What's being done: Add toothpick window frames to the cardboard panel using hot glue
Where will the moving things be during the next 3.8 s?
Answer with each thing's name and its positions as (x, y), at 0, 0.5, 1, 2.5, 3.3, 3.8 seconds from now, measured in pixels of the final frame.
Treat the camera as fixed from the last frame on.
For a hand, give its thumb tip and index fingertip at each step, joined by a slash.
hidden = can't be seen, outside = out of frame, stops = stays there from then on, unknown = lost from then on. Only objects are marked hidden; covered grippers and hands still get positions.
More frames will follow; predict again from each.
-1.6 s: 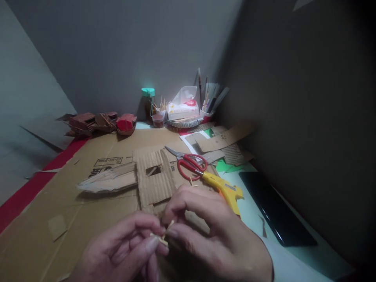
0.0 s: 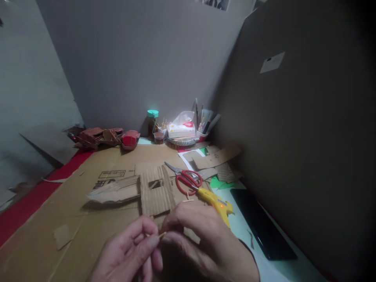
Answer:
red-handled scissors: (184, 178) (184, 178) (182, 177) (190, 146) (164, 225) (167, 225)
small T-shaped toothpick piece: (160, 236) (159, 235) (157, 220) (135, 200) (140, 213) (139, 205)
right hand: (165, 243)/(164, 243) (167, 233)/(166, 242) (190, 175)/(191, 178) (189, 145)/(191, 142) (160, 261)/(159, 232) (164, 238)/(163, 236)

